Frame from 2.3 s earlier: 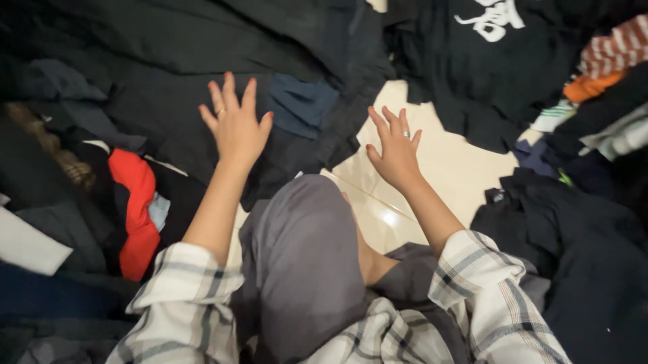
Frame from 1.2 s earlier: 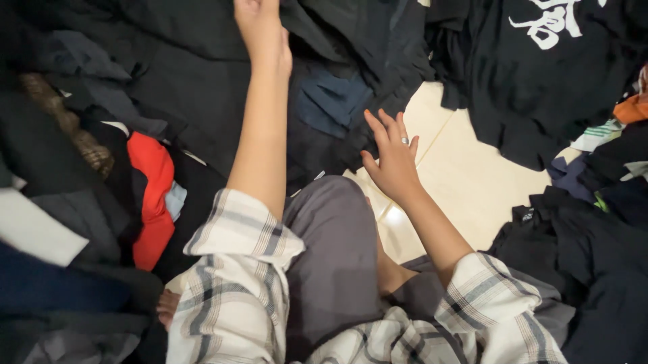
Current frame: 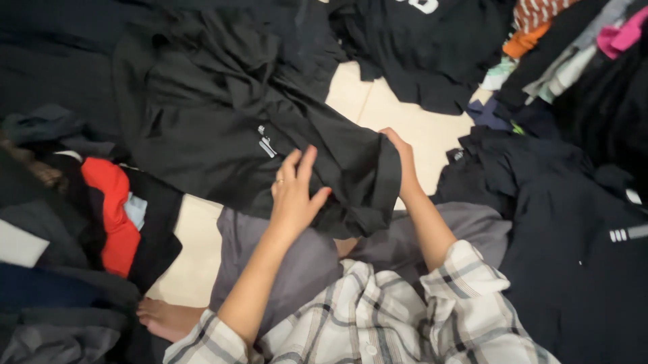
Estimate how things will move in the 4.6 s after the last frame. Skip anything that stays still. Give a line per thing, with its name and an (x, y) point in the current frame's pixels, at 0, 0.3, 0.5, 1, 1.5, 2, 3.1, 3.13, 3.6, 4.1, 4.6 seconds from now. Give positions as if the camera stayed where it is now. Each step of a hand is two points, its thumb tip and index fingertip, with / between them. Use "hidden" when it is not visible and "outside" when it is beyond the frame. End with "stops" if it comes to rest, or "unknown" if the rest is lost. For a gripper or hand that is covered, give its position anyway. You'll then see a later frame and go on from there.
black T-shirt with 'THE COME MUSIC' print: (268, 131) (336, 178) (373, 197) (386, 227) (366, 212) (387, 174) (416, 170) (415, 180) (399, 220) (386, 218) (381, 218)
left hand: (328, 190)/(319, 150) (364, 175)/(352, 146) (402, 220)/(402, 195) (397, 222)/(400, 216) (336, 154)/(320, 145) (283, 90)/(279, 87) (339, 178)/(357, 163) (337, 192)/(356, 179) (384, 171)/(393, 165) (349, 159)/(349, 147) (356, 157)/(354, 151)
right hand: (374, 149)/(374, 142) (424, 210)/(426, 202) (431, 277)/(433, 249) (456, 274)/(429, 235) (385, 189)/(389, 166) (532, 147)/(537, 144) (499, 257)/(505, 239) (499, 275)/(500, 259) (455, 195)/(451, 186) (441, 185)/(449, 176) (419, 185)/(427, 175)

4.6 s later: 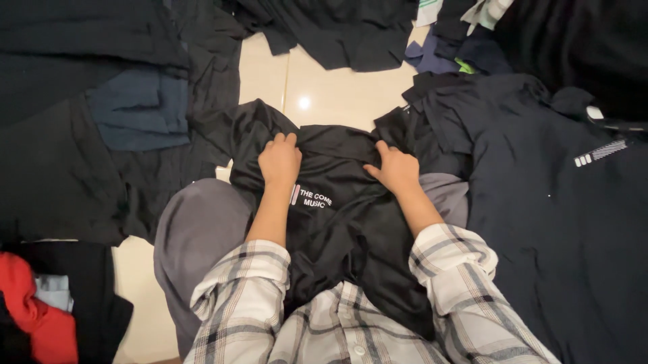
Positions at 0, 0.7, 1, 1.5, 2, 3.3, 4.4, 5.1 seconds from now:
black T-shirt with 'THE COME MUSIC' print: (342, 207) (360, 221) (366, 185) (337, 188) stops
left hand: (295, 150)/(291, 145) (270, 124)/(278, 131) (293, 59)/(291, 53) (311, 180)/(298, 141) (316, 194)/(303, 162) (330, 239)/(329, 211) (339, 238)/(340, 211) (341, 241)/(340, 215)
right hand: (372, 164)/(379, 149) (435, 150)/(446, 151) (472, 63)/(481, 57) (353, 176)/(363, 141) (348, 194)/(343, 163) (355, 233)/(353, 216) stops

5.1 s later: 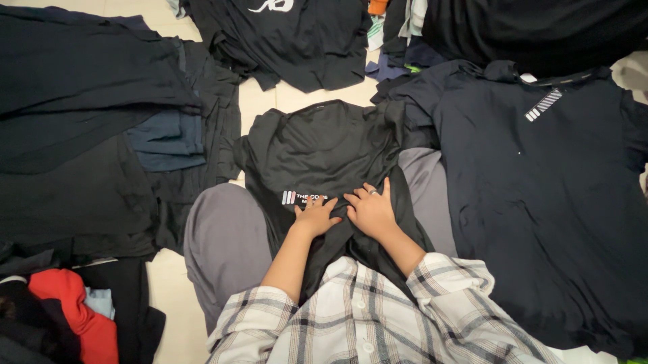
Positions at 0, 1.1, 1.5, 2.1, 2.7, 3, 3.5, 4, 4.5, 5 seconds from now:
left hand: (339, 218)/(335, 200) (340, 219)/(336, 200) (339, 218)/(335, 200) (339, 219)/(336, 201) (340, 219)/(336, 201) (342, 210)/(340, 191) (411, 190)/(417, 160) (493, 248)/(519, 230) (473, 283)/(491, 274) (472, 283)/(490, 274)
right hand: (349, 207)/(346, 197) (349, 208)/(346, 197) (349, 208)/(346, 197) (349, 208)/(346, 197) (349, 208)/(346, 197) (350, 208)/(345, 196) (415, 181)/(411, 173) (527, 253)/(525, 239) (510, 353)/(512, 361) (493, 338)/(500, 333)

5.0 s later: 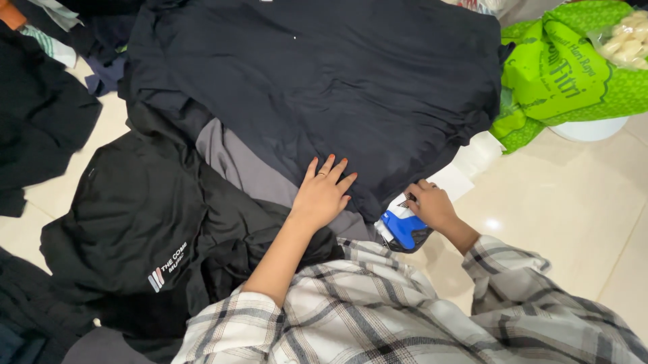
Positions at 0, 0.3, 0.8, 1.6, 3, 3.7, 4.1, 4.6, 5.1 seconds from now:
blue and white tagging gun: (402, 229) (402, 229) (402, 229) (402, 229) (422, 219) (229, 146) (191, 200) (198, 211) (193, 215)
black and white striped hang tag: hidden hidden (405, 205) (395, 192) (328, 165) (148, 199) (160, 236) (157, 234) (156, 232)
left hand: (348, 198)/(354, 176) (347, 199)/(354, 176) (347, 199)/(353, 178) (351, 201)/(361, 165) (330, 170)/(334, 160) (149, 196)/(148, 181) (159, 237)/(157, 222) (155, 234)/(155, 220) (154, 234)/(155, 221)
right hand: (408, 204)/(410, 195) (398, 205)/(407, 194) (400, 199)/(402, 197) (403, 173)/(399, 170) (435, 232)/(420, 216) (223, 147)/(214, 152) (180, 187)/(173, 204) (187, 200)/(183, 213) (183, 208)/(184, 221)

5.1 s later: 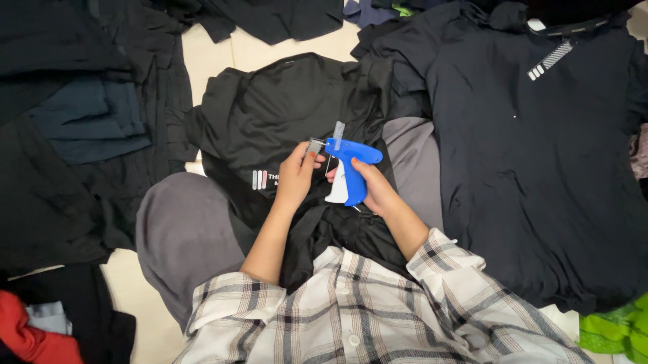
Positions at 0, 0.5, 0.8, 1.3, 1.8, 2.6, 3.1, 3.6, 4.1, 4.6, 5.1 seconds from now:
black T-shirt with 'THE COME MUSIC' print: (309, 182) (309, 182) (309, 182) (303, 152) (308, 152) (311, 148) stops
blue and white tagging gun: (348, 168) (329, 156) (317, 99) (321, 76) (323, 72) (325, 73) (328, 67) (326, 73) (325, 72) (324, 78) (325, 78)
black and white striped hang tag: (313, 154) (307, 154) (301, 104) (306, 79) (305, 73) (307, 71) (309, 62) (307, 68) (305, 66) (304, 70) (305, 72)
left hand: (311, 154)/(319, 146) (303, 146)/(308, 139) (285, 100)/(286, 90) (278, 58)/(275, 59) (283, 64)/(283, 62) (292, 63)/(293, 58) (291, 60)/(290, 54) (292, 60)/(293, 56) (291, 55)/(293, 50) (292, 59)/(294, 53) (293, 62)/(296, 56)
right hand: (351, 158)/(333, 164) (322, 149)/(319, 146) (310, 91)/(311, 99) (316, 66)/(314, 78) (316, 61)/(314, 75) (318, 59)/(315, 75) (321, 51)/(317, 68) (321, 56)/(316, 73) (320, 58)/(316, 73) (319, 66)/(316, 78) (318, 66)/(314, 79)

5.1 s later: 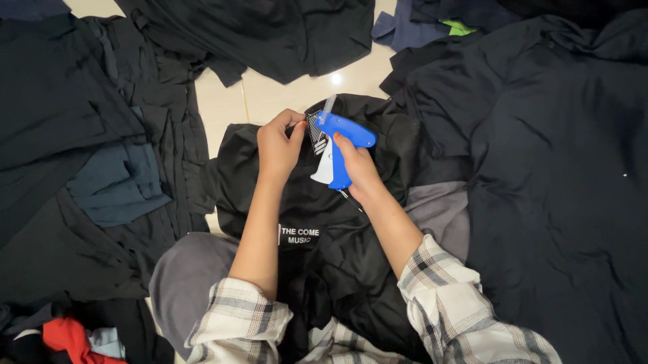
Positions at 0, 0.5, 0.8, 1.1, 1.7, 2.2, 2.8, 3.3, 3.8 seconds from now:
left hand: (303, 124)/(306, 117) (289, 125)/(292, 123) (277, 121)/(284, 125) (277, 119)/(284, 123) (283, 117)/(288, 122) (283, 112)/(288, 118) (286, 112)/(291, 119) (296, 114)/(299, 122) (303, 119)/(303, 127)
right hand: (330, 133)/(331, 136) (326, 136)/(329, 139) (322, 137)/(322, 140) (321, 136)/(320, 138) (321, 132)/(319, 133) (322, 131)/(317, 134) (324, 128)/(319, 133) (331, 129)/(327, 132) (332, 131)/(328, 136)

